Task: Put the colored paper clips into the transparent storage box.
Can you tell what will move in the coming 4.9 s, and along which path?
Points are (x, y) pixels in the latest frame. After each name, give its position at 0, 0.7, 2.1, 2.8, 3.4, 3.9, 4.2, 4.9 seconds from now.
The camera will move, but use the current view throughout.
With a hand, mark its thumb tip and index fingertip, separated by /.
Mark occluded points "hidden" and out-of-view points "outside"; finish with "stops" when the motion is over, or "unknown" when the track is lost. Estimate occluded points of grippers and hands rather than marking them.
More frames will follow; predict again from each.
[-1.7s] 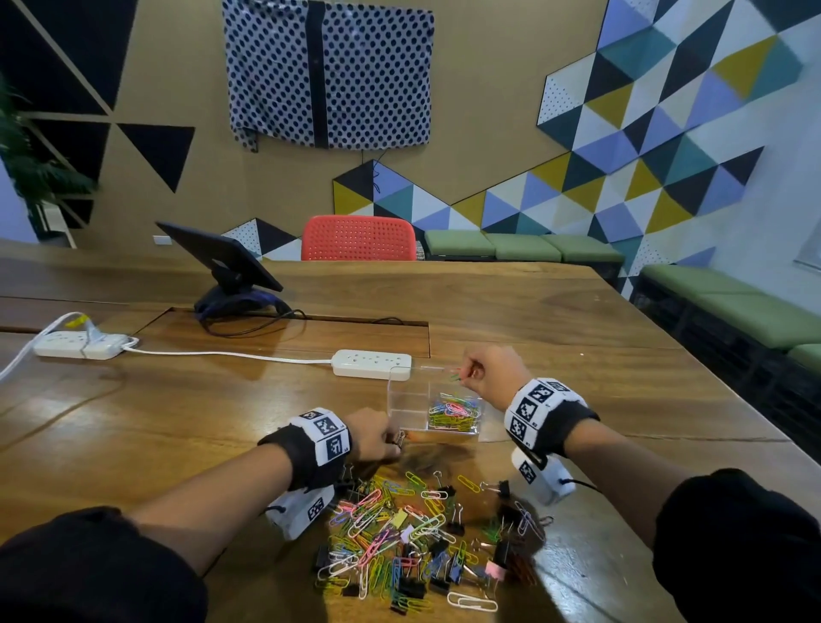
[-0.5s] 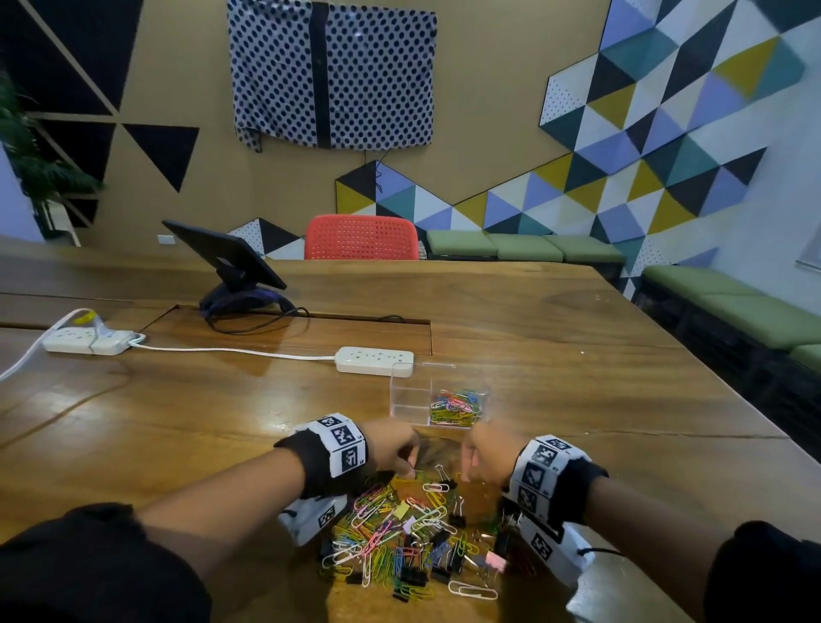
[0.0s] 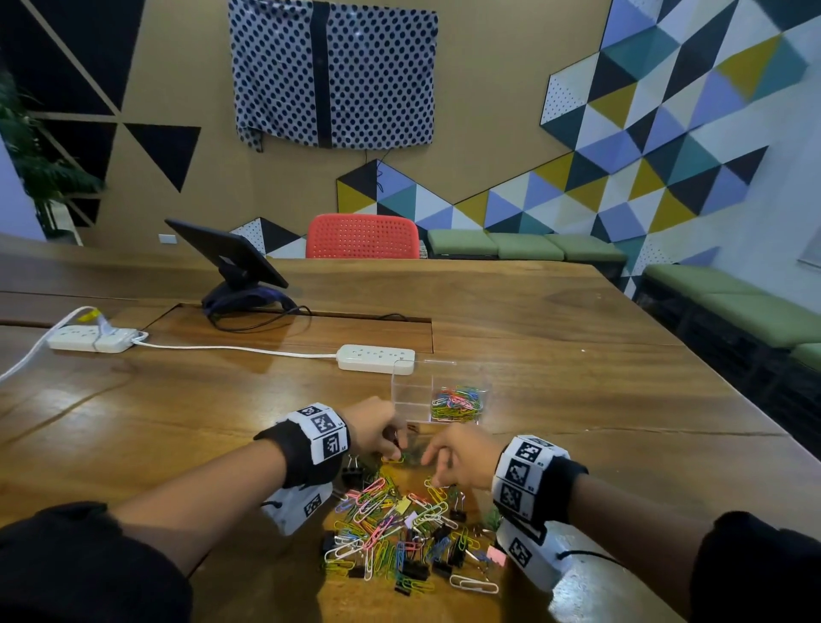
green paper clip: (408, 453) (459, 372) hidden hidden hidden hidden hidden hidden
small white paper clip: (435, 484) (448, 485) (473, 370) hidden hidden hidden hidden hidden
yellow paper clip: hidden hidden hidden (460, 500) (460, 500) (460, 500) (456, 498) (464, 482)
left hand: (401, 452)/(403, 444) (456, 369)/(450, 369) (444, 512)/(428, 485) (422, 494)/(424, 479) (418, 496)/(423, 481) (418, 509)/(430, 495) (419, 514)/(424, 502) (423, 506)/(433, 492)
right hand: (430, 484)/(422, 469) (446, 488)/(445, 478) (471, 377)/(476, 373) (464, 418)/(458, 419) (484, 497)/(479, 493) (461, 507)/(457, 487) (461, 509)/(463, 501) (477, 479)/(464, 478)

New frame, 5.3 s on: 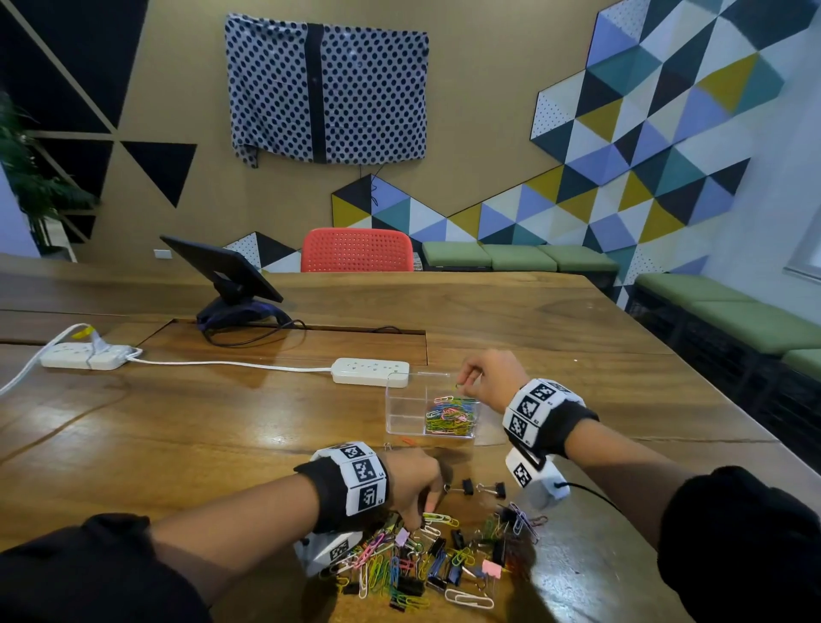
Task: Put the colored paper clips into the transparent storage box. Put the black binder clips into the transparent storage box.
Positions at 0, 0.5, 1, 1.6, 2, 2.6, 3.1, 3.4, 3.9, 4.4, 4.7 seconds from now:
white and yellow paper clips: (437, 518) (436, 490) (451, 375) (465, 387) hidden hidden hidden hidden hidden hidden hidden
left hand: (418, 520)/(429, 507) (422, 500)/(426, 489) (445, 385)/(440, 380) (455, 390)/(453, 382) (451, 385)/(458, 381) (429, 545)/(442, 516) (433, 559)/(432, 519) (434, 541)/(433, 514) (433, 522)/(429, 495) (425, 522)/(421, 513) (429, 539)/(422, 515)
right hand: (468, 384)/(461, 388) (472, 388)/(458, 390) (498, 536)/(480, 513) (508, 534)/(488, 515) (501, 538)/(492, 527) (496, 552)/(478, 526) (481, 541)/(475, 529) (486, 533)/(480, 527) (457, 512)/(450, 498) (453, 518)/(451, 516) (461, 511)/(457, 516)

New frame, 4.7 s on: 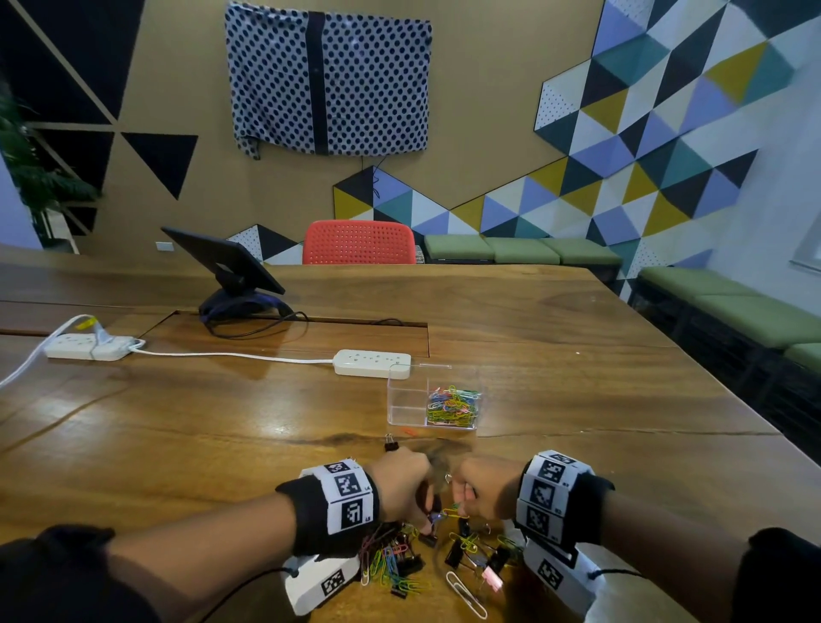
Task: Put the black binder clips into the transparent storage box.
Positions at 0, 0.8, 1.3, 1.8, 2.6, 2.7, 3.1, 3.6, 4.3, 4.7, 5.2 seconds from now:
lilac binder clip: hidden (434, 525) (437, 529) (434, 493) (460, 371) (458, 390) (460, 424) (449, 408) (460, 499) stops
yellow paper clip: hidden hidden hidden hidden hidden (454, 408) (454, 442) (444, 424) hidden hidden hidden
left hand: (430, 527)/(423, 505) (428, 518)/(428, 510) (429, 526)/(430, 515) (427, 491)/(427, 482) (454, 378)/(455, 374) (458, 392)/(459, 388) (458, 426)/(465, 422) (444, 414)/(449, 409) (452, 382)/(458, 381) (431, 374)/(445, 371) (367, 476)/(374, 464)
right hand: (462, 501)/(458, 506) (466, 385)/(468, 389) (461, 384)/(466, 385) (474, 539)/(459, 523) (481, 508)/(480, 508) (480, 492)/(477, 492) (453, 463)/(455, 460) (461, 485)/(462, 487) (478, 446)/(473, 447) (478, 377)/(469, 383) (456, 380)/(455, 381)

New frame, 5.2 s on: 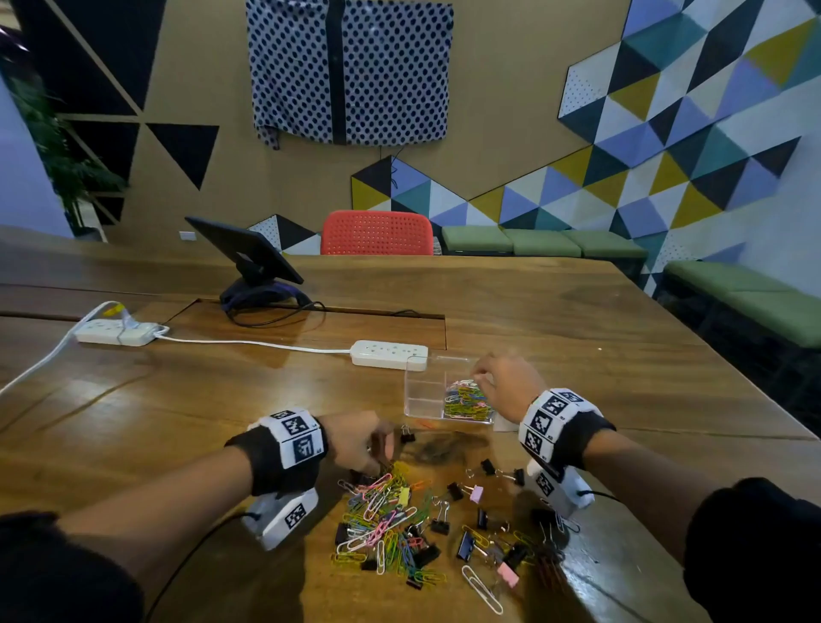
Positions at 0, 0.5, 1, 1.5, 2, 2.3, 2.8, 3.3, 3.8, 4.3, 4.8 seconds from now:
light pink paper clip: hidden hidden (390, 484) (448, 381) (461, 376) hidden hidden hidden hidden hidden hidden
pink and white paper clips: hidden hidden hidden hidden (403, 485) (402, 471) (412, 466) (439, 396) (486, 356) hidden hidden
left hand: (383, 467)/(390, 456) (356, 473)/(368, 458) (377, 486)/(381, 463) (398, 525)/(412, 455) (398, 492)/(404, 474) (401, 479)/(404, 461) (410, 477)/(420, 458) (436, 409)/(441, 395) (479, 363)/(483, 352) (478, 378)/(483, 375) (491, 388)/(498, 380)
right hand: (474, 374)/(473, 375) (384, 515)/(374, 480) (398, 483)/(396, 472) (465, 383)/(462, 382) (475, 369)/(474, 367) (477, 371)/(472, 370) (422, 476)/(416, 451) (463, 486)/(452, 464) (483, 513)/(468, 496) (524, 544)/(511, 524) (525, 547)/(514, 529)

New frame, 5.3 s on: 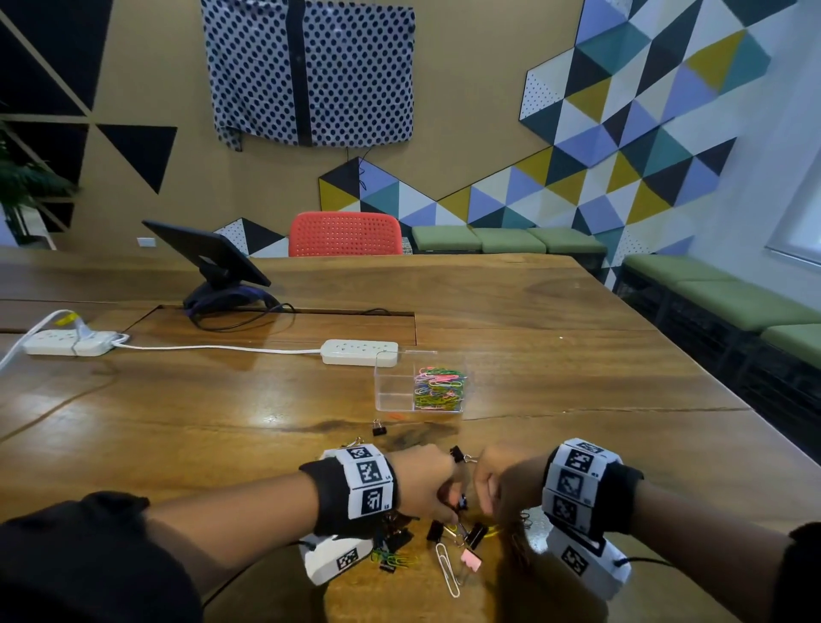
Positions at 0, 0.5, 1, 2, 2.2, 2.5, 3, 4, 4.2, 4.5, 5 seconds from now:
left hand: (455, 522)/(448, 503) (447, 506)/(444, 505) (464, 519)/(478, 515) (459, 512)/(458, 510) (450, 501)/(450, 499) (436, 459)/(435, 458) (391, 405)/(401, 404) (427, 394)/(425, 388) (435, 369)/(429, 361) (437, 366)/(437, 366) (400, 390)/(408, 389)
right hand: (492, 518)/(489, 518) (527, 527)/(507, 524) (528, 532)/(506, 528) (458, 360)/(449, 360) (449, 354)/(436, 359) (438, 366)/(438, 365) (466, 397)/(447, 399) (516, 540)/(505, 531) (513, 539)/(501, 529) (501, 499)/(489, 497) (458, 366)/(459, 365)

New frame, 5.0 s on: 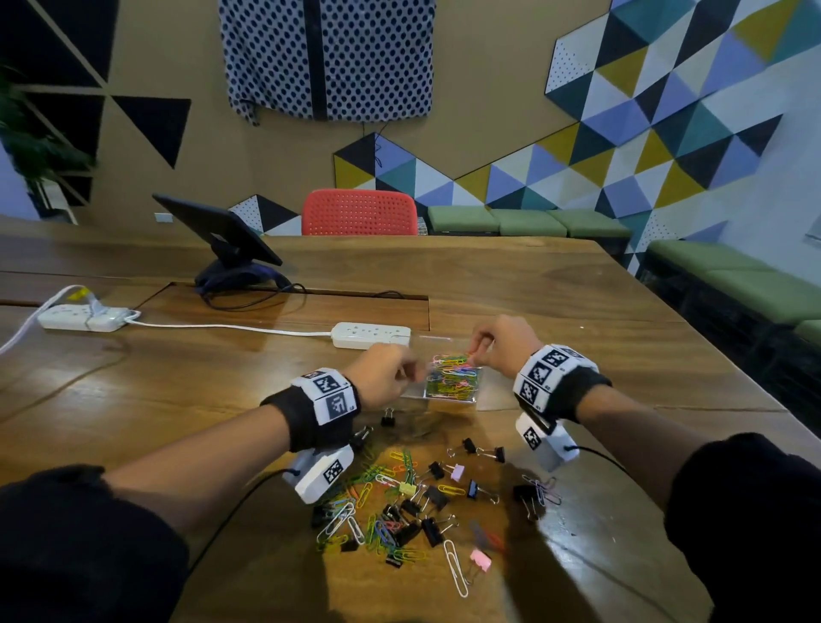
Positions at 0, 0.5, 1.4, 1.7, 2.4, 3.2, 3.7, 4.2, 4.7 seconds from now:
yellow and green paper clips: hidden (393, 465) (381, 477) (379, 479) (433, 365) hidden hidden hidden hidden
left hand: (411, 379)/(419, 378) (369, 502)/(381, 462) (372, 491)/(372, 476) (371, 489)/(376, 469) (428, 369)/(420, 363) (451, 355)/(459, 350) (393, 372)/(406, 372) (344, 458)/(325, 434) (353, 447)/(356, 422)
right hand: (472, 356)/(474, 355) (462, 354)/(466, 360) (403, 478)/(393, 461) (401, 475)/(395, 465) (443, 454)/(439, 448) (479, 377)/(486, 372) (462, 355)/(465, 354) (405, 413)/(407, 410) (371, 447)/(376, 445)

